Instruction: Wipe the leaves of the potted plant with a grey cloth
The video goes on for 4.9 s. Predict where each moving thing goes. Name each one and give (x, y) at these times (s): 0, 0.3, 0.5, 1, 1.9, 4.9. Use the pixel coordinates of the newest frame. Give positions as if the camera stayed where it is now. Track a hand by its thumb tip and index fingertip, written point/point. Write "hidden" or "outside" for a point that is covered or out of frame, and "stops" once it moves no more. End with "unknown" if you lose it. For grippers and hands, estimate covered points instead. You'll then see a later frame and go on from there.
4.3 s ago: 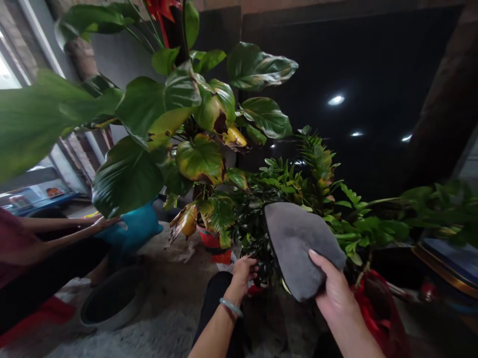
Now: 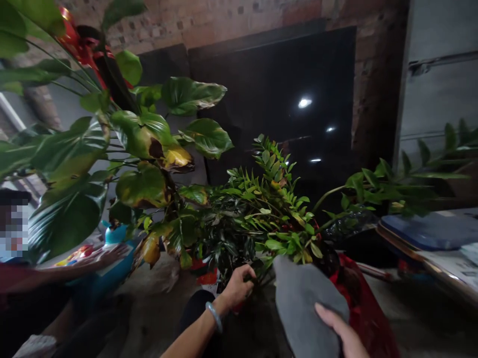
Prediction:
grey cloth: (308, 306) (392, 258) (304, 280) (351, 259) (318, 321) (305, 234)
left hand: (248, 287)/(253, 280) (250, 290)/(253, 285) (254, 293)/(255, 289) (253, 292)/(257, 288) (263, 292)/(261, 286) (266, 293)/(265, 287)
right hand: (328, 299)/(327, 290) (378, 254)/(385, 248) (315, 269)/(316, 267) (345, 257)/(353, 255) (331, 315)/(335, 311) (300, 236)/(317, 231)

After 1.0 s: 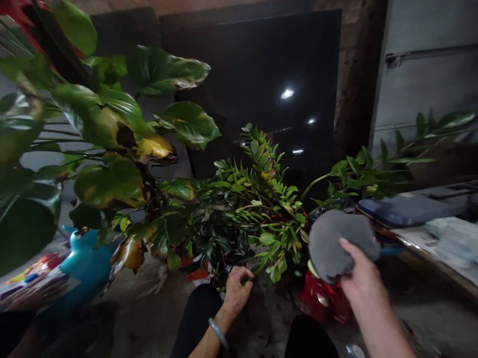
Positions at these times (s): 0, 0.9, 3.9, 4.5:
grey cloth: (340, 244) (313, 306) (297, 224) (277, 261)
left hand: (247, 285)/(250, 281) (257, 284)/(255, 278) (260, 285)/(259, 279) (213, 265)/(201, 255)
right hand: (335, 243)/(341, 240) (326, 299)/(327, 294) (294, 226)/(308, 220) (270, 266)/(281, 252)

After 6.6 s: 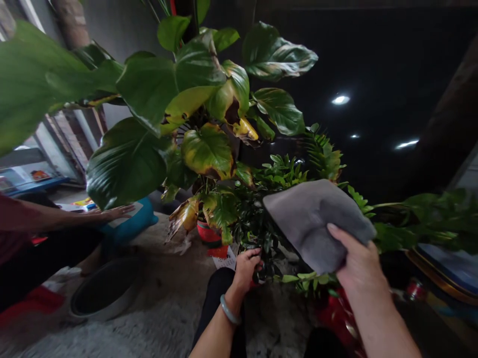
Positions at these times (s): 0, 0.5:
grey cloth: (319, 223) (339, 221)
right hand: (321, 230)/(329, 225) (332, 227)/(351, 222)

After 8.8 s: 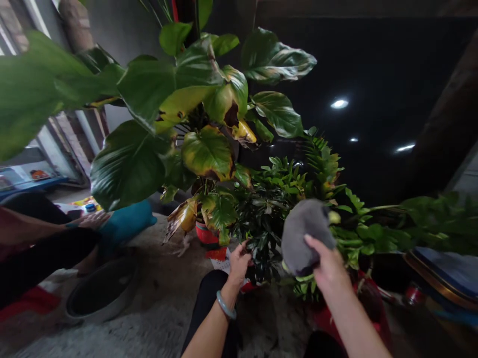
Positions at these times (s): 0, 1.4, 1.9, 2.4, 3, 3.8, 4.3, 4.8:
grey cloth: (306, 237) (273, 307) (261, 292) (315, 242) (301, 273) (310, 208) (308, 237) (311, 256)
left hand: (252, 255)/(252, 243) (271, 311)/(260, 286) (264, 292)/(253, 273) (316, 244)/(298, 233) (299, 257)/(295, 252) (304, 222)/(298, 214) (300, 233)/(300, 230) (302, 245)/(302, 245)
right hand: (307, 239)/(314, 238) (375, 317)/(370, 300) (328, 256)/(323, 257) (329, 261)/(326, 260) (329, 261)/(327, 262) (331, 262)/(330, 264) (334, 262)/(332, 266) (333, 263)/(331, 268)

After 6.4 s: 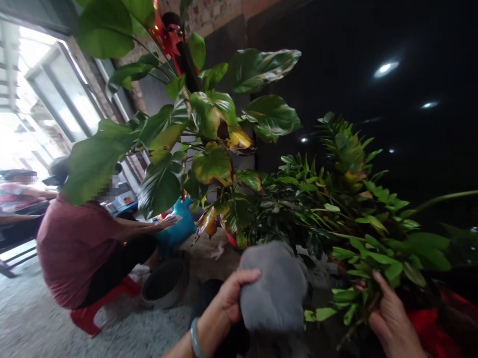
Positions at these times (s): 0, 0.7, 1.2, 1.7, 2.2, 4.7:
grey cloth: (273, 286) (256, 219) (268, 245) (318, 318) (293, 332) (343, 211)
left hand: (261, 275)/(267, 269) (245, 216)/(249, 215) (252, 233)/(263, 232) (305, 299)/(305, 288) (293, 313)/(290, 309) (327, 210)/(331, 213)

